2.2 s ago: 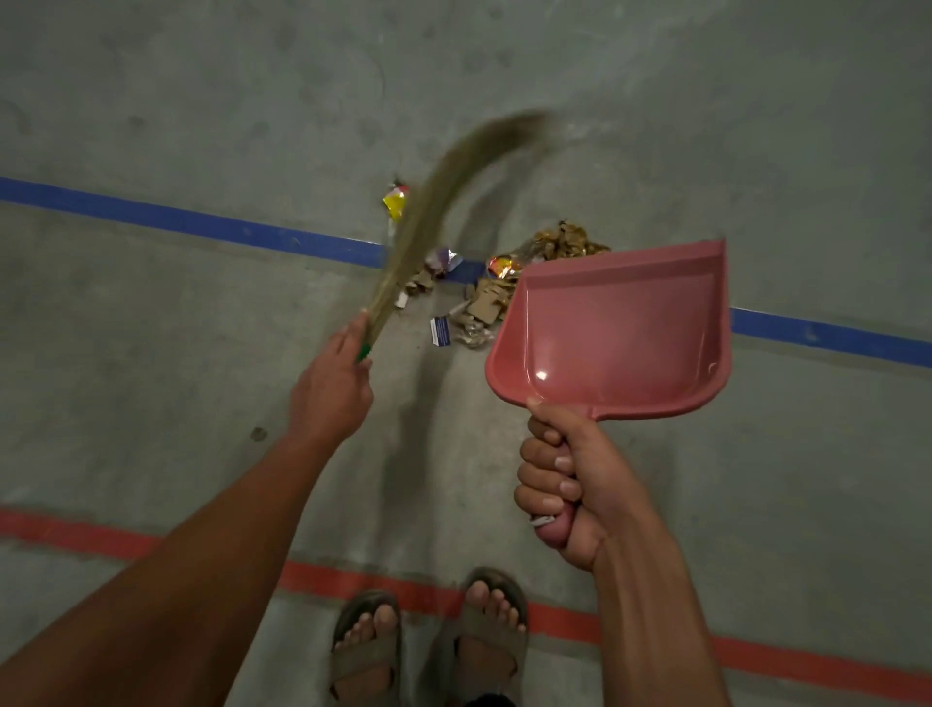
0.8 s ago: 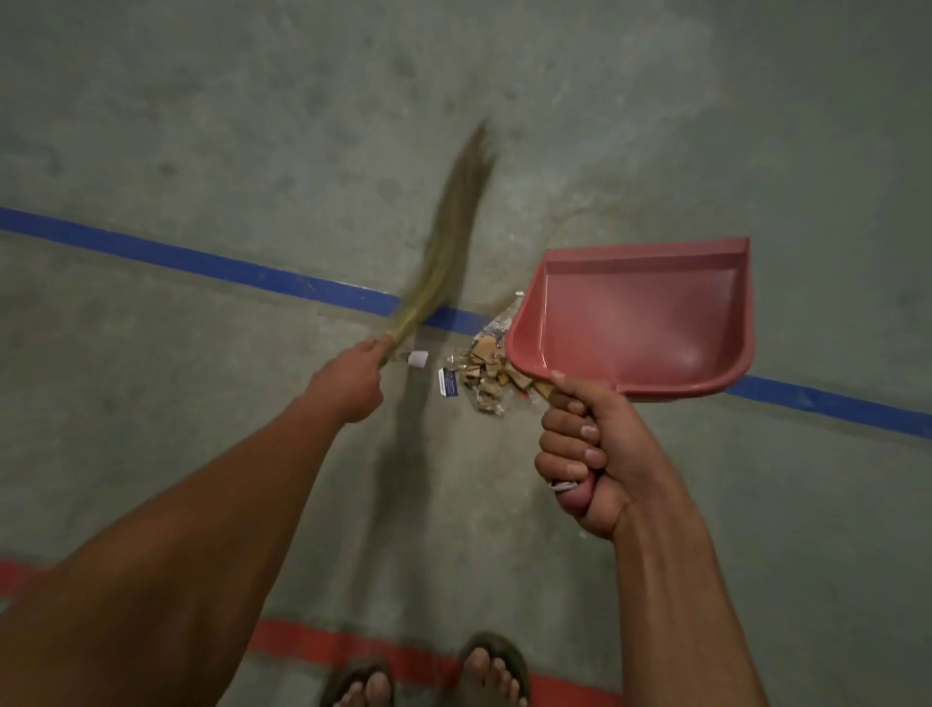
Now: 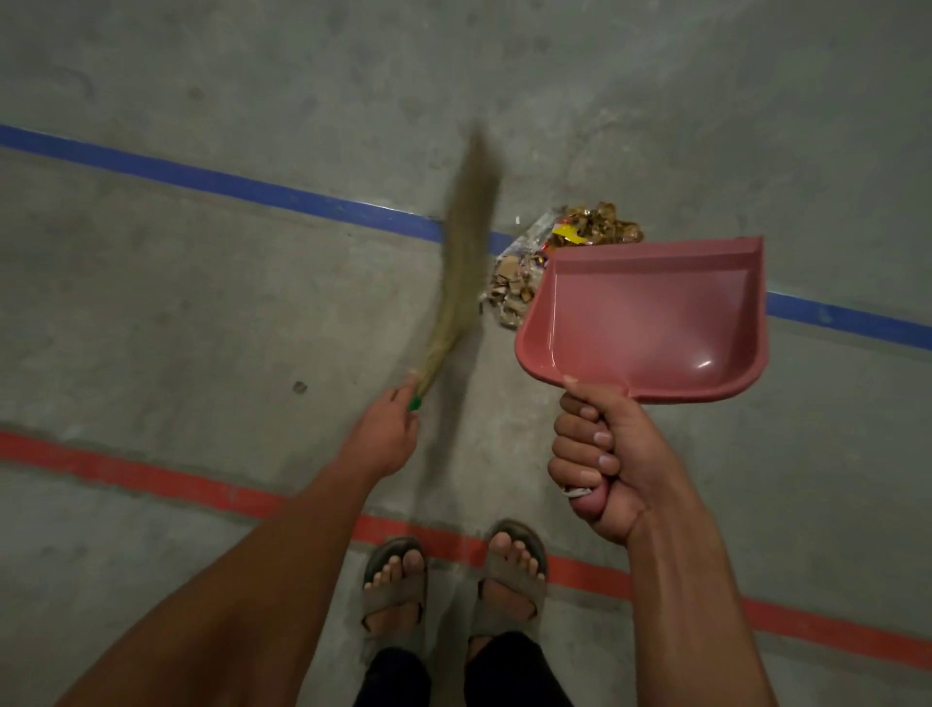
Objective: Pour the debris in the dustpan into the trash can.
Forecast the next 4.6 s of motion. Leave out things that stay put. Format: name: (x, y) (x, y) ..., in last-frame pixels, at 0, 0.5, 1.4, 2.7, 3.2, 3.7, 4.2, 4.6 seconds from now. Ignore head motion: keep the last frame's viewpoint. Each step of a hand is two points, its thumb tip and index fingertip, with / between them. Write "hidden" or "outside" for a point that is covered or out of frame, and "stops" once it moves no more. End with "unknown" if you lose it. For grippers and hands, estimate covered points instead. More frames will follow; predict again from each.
grass broom with green handle: (422, 386) (443, 372) (462, 267) (518, 276) (504, 270) (482, 281) (472, 324) (467, 262)
pink plastic dustpan: (648, 321) (658, 354) (499, 390) (570, 359) (553, 375) (543, 379) (550, 413) (545, 425)
pile of paper scraps and wrappers: (536, 262) (536, 262) (536, 262) (589, 308) (577, 330) (564, 342) (570, 381) (560, 408)
left hand: (413, 415)/(410, 373) (435, 396)/(427, 357) (460, 282)/(460, 253) (504, 280)/(528, 263) (492, 278)/(516, 253) (468, 286)/(491, 265) (458, 328)/(484, 310) (458, 270)/(471, 242)
right hand: (563, 382)/(594, 412) (578, 411)/(611, 436) (449, 409)/(459, 436) (544, 386)/(548, 418) (518, 424)/(534, 447) (521, 426)/(532, 452) (519, 459)/(531, 481) (514, 485)/(526, 504)

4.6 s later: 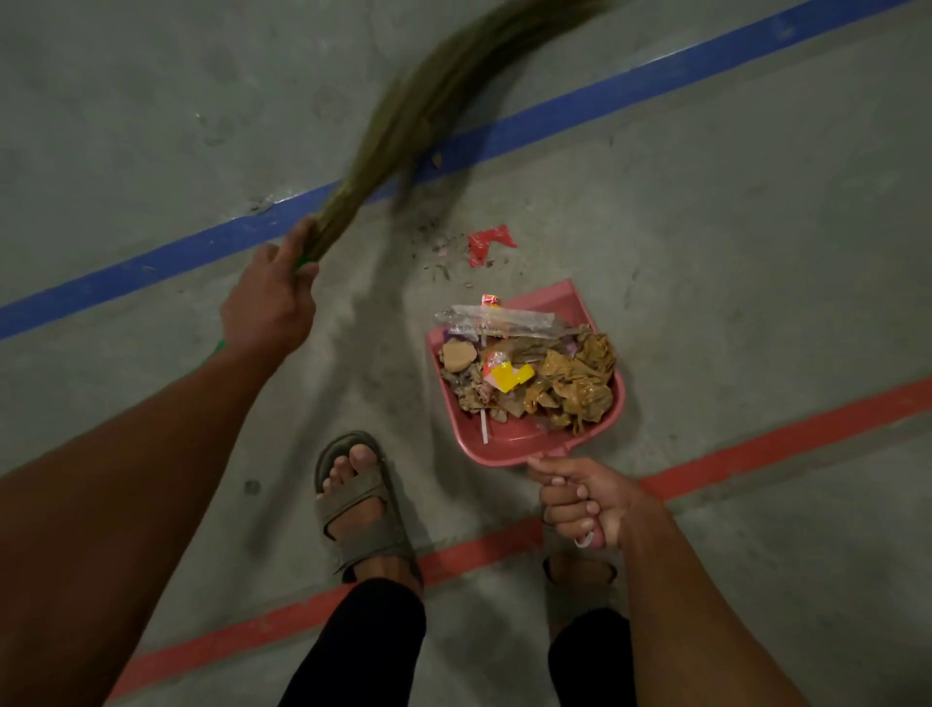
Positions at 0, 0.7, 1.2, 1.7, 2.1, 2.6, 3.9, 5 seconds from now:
grass broom with green handle: (316, 245) (379, 377) (401, 366) (416, 403) (433, 442) (413, 455) (424, 479) (272, 340)
pink plastic dustpan: (526, 379) (548, 401) (575, 412) (577, 416) (578, 429) (564, 439) (569, 487) (497, 411)
pile of paper scraps and wrappers: (527, 367) (552, 390) (583, 409) (587, 414) (593, 440) (576, 463) (581, 508) (501, 417)
left hand: (311, 263)/(302, 217) (362, 396)/(391, 355) (389, 386)/(405, 342) (408, 418)/(419, 378) (421, 460)/(442, 417) (406, 478)/(424, 428) (414, 496)/(423, 455) (263, 359)/(258, 324)
right hand: (529, 469)/(555, 483) (548, 459)/(577, 478) (573, 503)/(605, 513) (572, 486)/(602, 510) (562, 501)/(593, 522) (527, 532)/(561, 558) (550, 564)/(581, 585) (500, 514)/(544, 507)

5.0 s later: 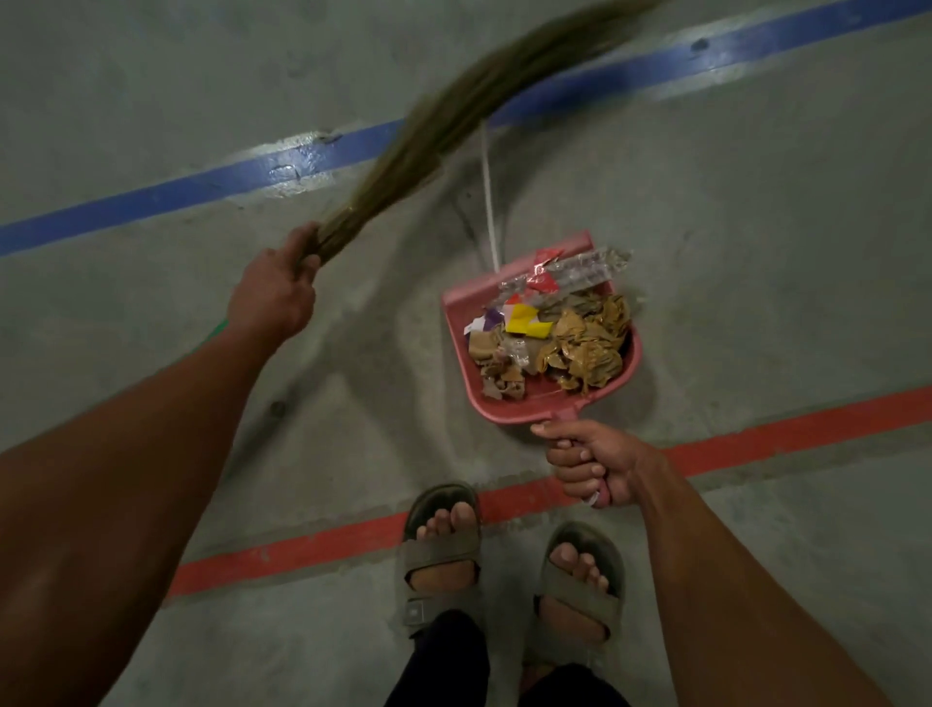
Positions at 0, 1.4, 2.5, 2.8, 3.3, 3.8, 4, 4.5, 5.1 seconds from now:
grass broom with green handle: (326, 243) (726, 387) hidden hidden hidden hidden hidden hidden outside
pink plastic dustpan: (540, 335) outside hidden hidden hidden hidden hidden hidden hidden
pile of paper scraps and wrappers: (546, 332) (803, 457) outside outside outside stops
left hand: (316, 259)/(315, 227) (679, 406)/(751, 341) unknown
right hand: (534, 436)/(578, 442) (920, 676)/outside unknown

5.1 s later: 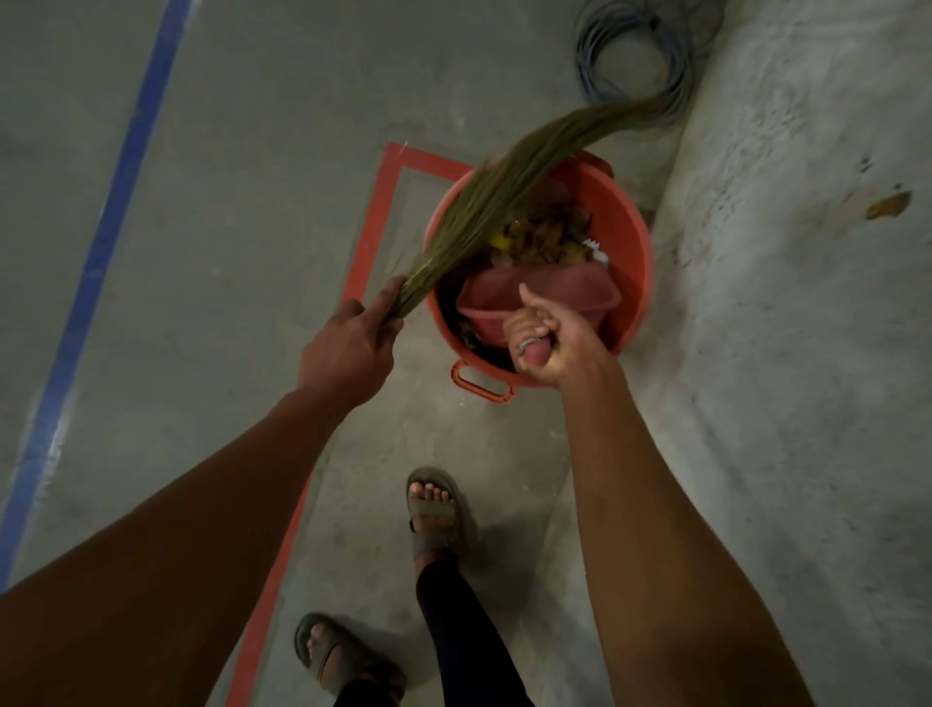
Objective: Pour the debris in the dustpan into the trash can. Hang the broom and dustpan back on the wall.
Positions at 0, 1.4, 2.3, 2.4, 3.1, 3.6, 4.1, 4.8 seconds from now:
grass broom with green handle: (400, 303) (345, 330) (349, 359) (352, 356) (341, 403) (233, 535) outside hidden
pink plastic dustpan: (539, 294) (531, 308) (534, 301) (537, 308) (506, 395) (371, 700) outside hidden
left hand: (397, 317)/(394, 273) (345, 344)/(328, 315) (347, 372)/(332, 348) (351, 371)/(334, 349) (345, 431)/(326, 384) (205, 615)/(222, 532) outside unknown
right hand: (517, 290)/(547, 316) (514, 311)/(535, 339) (509, 304)/(528, 331) (513, 308)/(529, 339) (468, 416)/(464, 450) (303, 690)/outside outside unknown

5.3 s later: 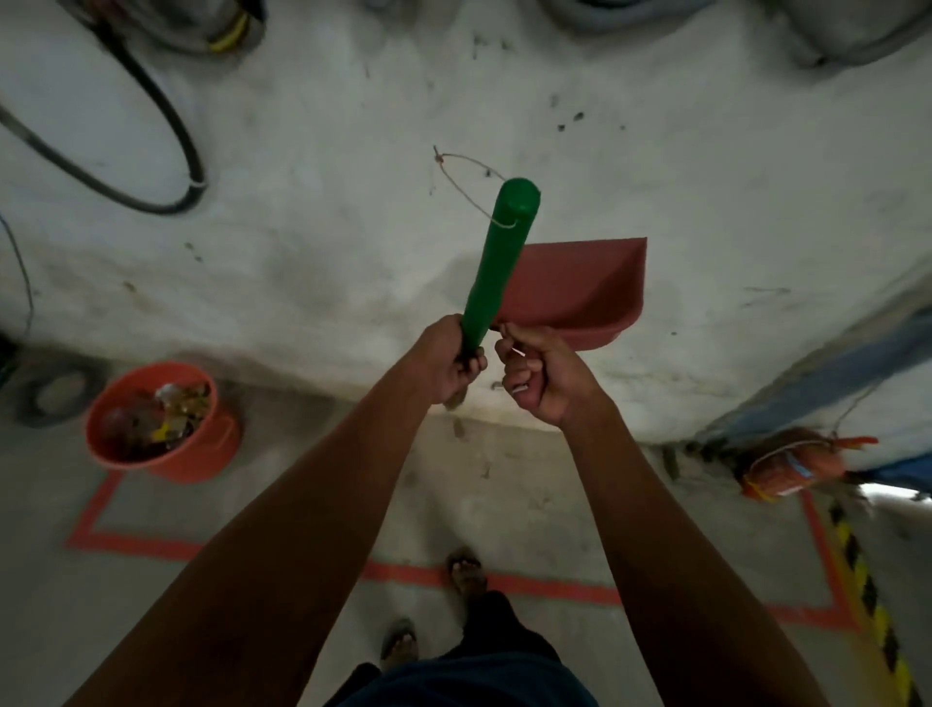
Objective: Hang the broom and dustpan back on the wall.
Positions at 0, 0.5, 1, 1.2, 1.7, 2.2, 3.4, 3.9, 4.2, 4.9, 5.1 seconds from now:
grass broom with green handle: (470, 347) (537, 371) (676, 417) (785, 473) outside outside outside outside outside outside outside
pink plastic dustpan: (571, 292) (711, 215) outside outside outside outside outside outside outside outside outside
left hand: (464, 335)/(483, 340) (545, 315)/(566, 331) (706, 278)/(698, 309) (908, 188)/(870, 228) outside outside outside outside outside outside outside
right hand: (505, 331)/(499, 329) (560, 308)/(550, 287) (768, 290)/(751, 276) (907, 294)/(886, 292) outside outside outside outside outside outside outside

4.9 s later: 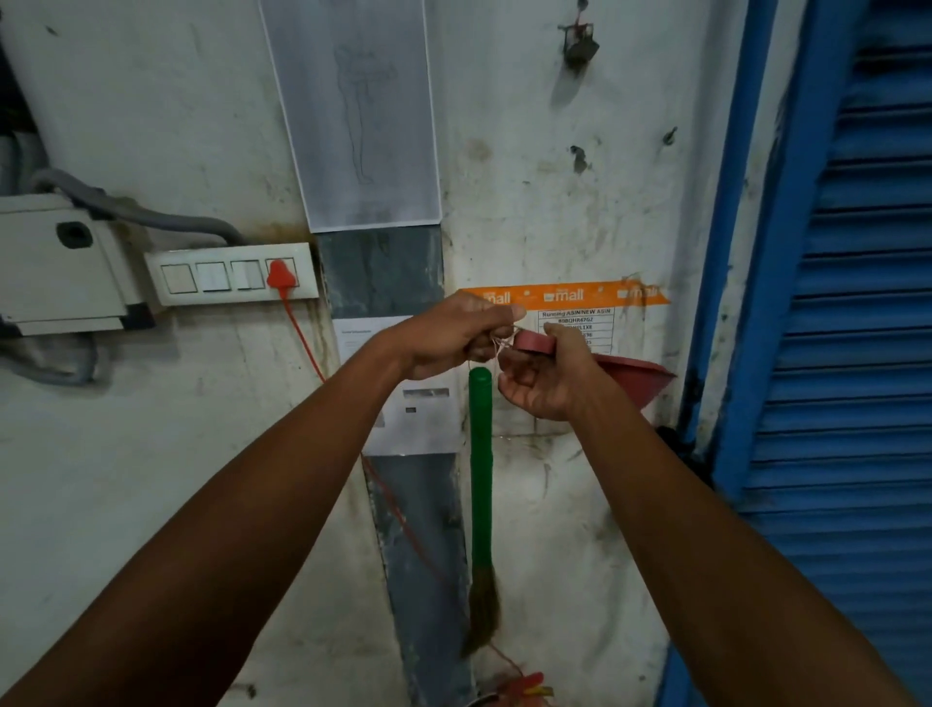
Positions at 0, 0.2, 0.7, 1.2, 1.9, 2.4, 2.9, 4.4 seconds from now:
grass broom with green handle: (482, 554) (513, 563) (619, 648) (714, 613) (695, 648) (656, 657) (658, 602) (586, 378)
pink plastic dustpan: (629, 380) (658, 375) (724, 392) (737, 487) (714, 550) (716, 550) (731, 529) (630, 341)
left hand: (521, 315)/(503, 338) (544, 275)/(500, 303) (624, 190)/(571, 222) (686, 180)/(639, 223) (672, 205)/(632, 250) (640, 211)/(609, 246) (593, 219)/(596, 220) (580, 34)/(586, 29)
right hand: (541, 328)/(506, 342) (559, 316)/(530, 334) (613, 316)/(585, 341) (660, 279)/(626, 356) (644, 236)/(630, 252) (645, 224)/(631, 250) (645, 189)/(676, 225) (601, 42)/(600, 51)

